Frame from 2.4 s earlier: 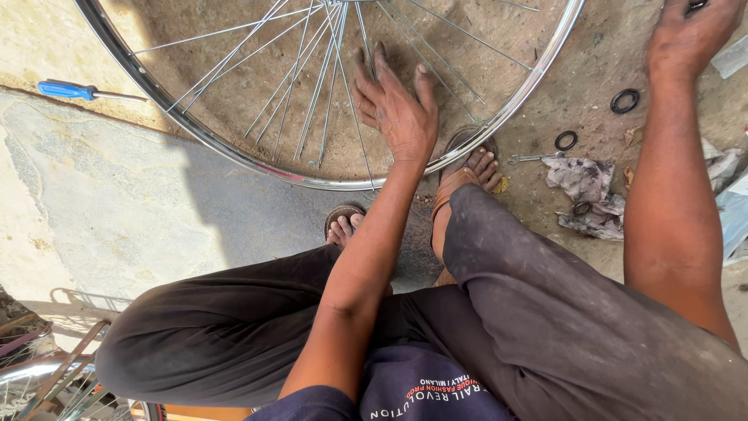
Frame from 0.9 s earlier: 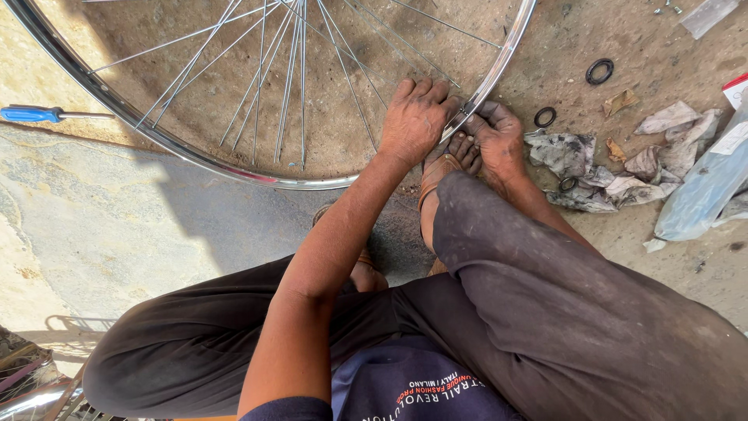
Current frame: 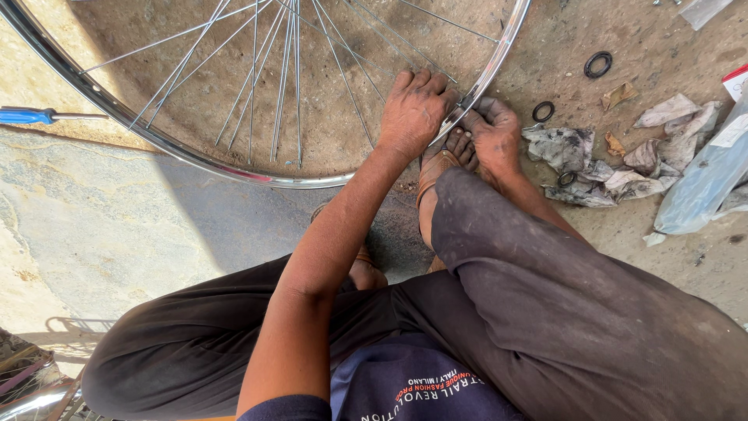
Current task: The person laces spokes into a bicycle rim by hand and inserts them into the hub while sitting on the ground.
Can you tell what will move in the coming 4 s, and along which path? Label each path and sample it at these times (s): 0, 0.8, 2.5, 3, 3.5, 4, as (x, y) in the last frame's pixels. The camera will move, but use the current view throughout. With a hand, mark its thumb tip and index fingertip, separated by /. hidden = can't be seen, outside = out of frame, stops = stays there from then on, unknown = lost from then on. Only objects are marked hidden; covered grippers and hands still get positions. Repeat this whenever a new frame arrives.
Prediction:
silver bicycle wheel rim with spokes: (275, 70) (269, 77) (298, 50) (314, 50) (317, 50) (310, 57)
left hand: (445, 104)/(450, 102) (483, 91)/(504, 62) unknown
right hand: (462, 110)/(465, 106) (491, 94)/(493, 87) (541, 44)/(543, 34) (544, 30)/(546, 20) (544, 28)/(545, 16) (544, 38)/(548, 22)

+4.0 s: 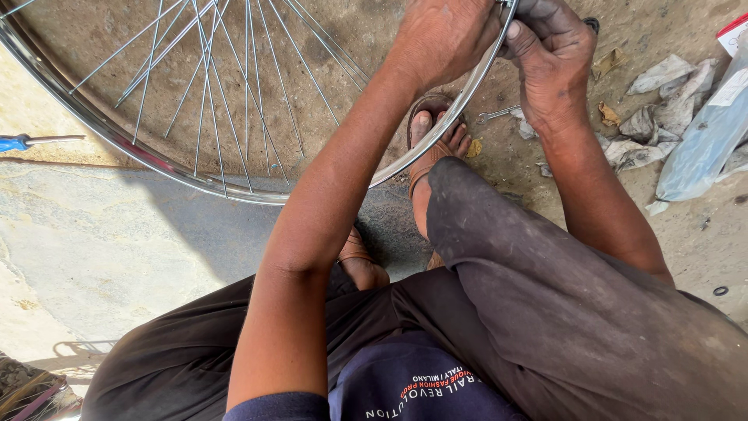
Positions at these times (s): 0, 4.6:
silver bicycle wheel rim with spokes: (245, 80) (260, 83)
left hand: (499, 19)/(488, 3) outside
right hand: (511, 26)/(514, 7) (482, 70)/(484, 61)

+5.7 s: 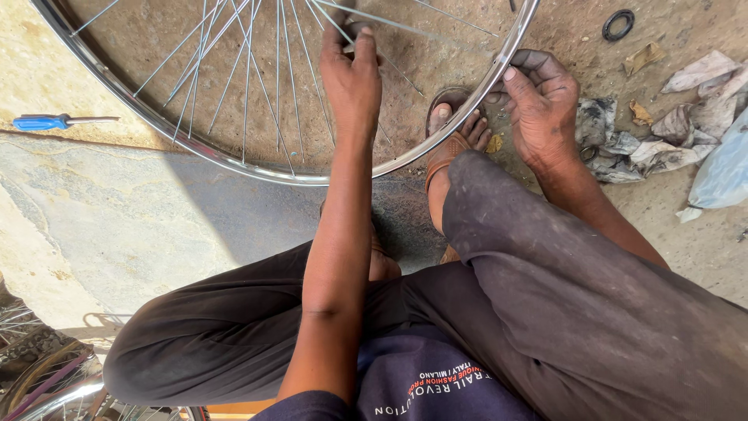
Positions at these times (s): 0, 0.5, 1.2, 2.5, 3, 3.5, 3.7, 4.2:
small metal spoke nipple: hidden hidden hidden hidden hidden (537, 45) (507, 44) (510, 55)
left hand: (363, 23)/outside (481, 58)/(485, 43) (487, 65)/(496, 25) unknown

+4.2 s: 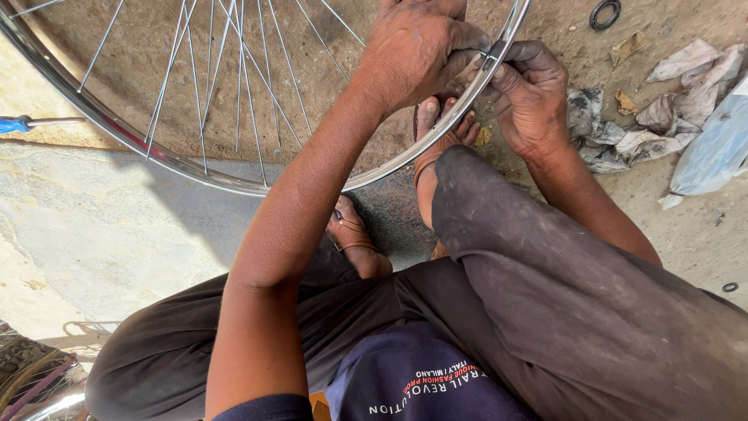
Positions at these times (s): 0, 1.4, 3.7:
small metal spoke nipple: (487, 55) hidden (473, 68)
left hand: (471, 57)/(482, 39) (485, 61)/(501, 23) outside

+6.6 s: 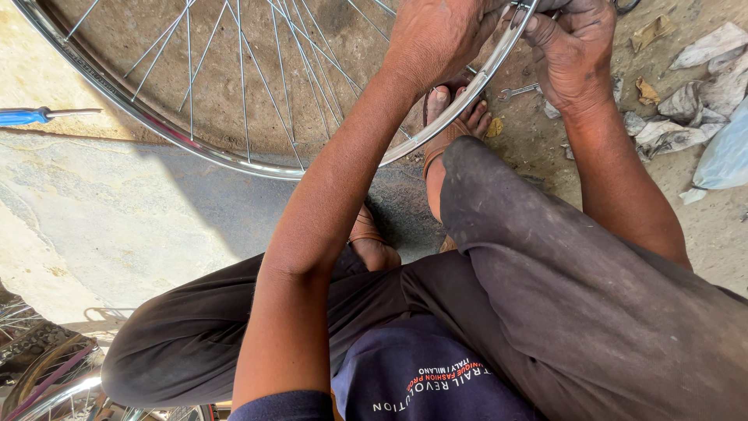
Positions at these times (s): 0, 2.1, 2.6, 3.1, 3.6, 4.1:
left hand: (495, 19)/outside (508, 27)/outside (472, 42)/(483, 3) (492, 32)/(486, 12) (498, 32)/(493, 12) (486, 41)/(495, 4)
right hand: (527, 24)/(533, 12) (518, 25)/(524, 23) (523, 18)/(533, 9) (533, 34)/(532, 21) (511, 38)/(521, 31) (510, 34)/(521, 23)

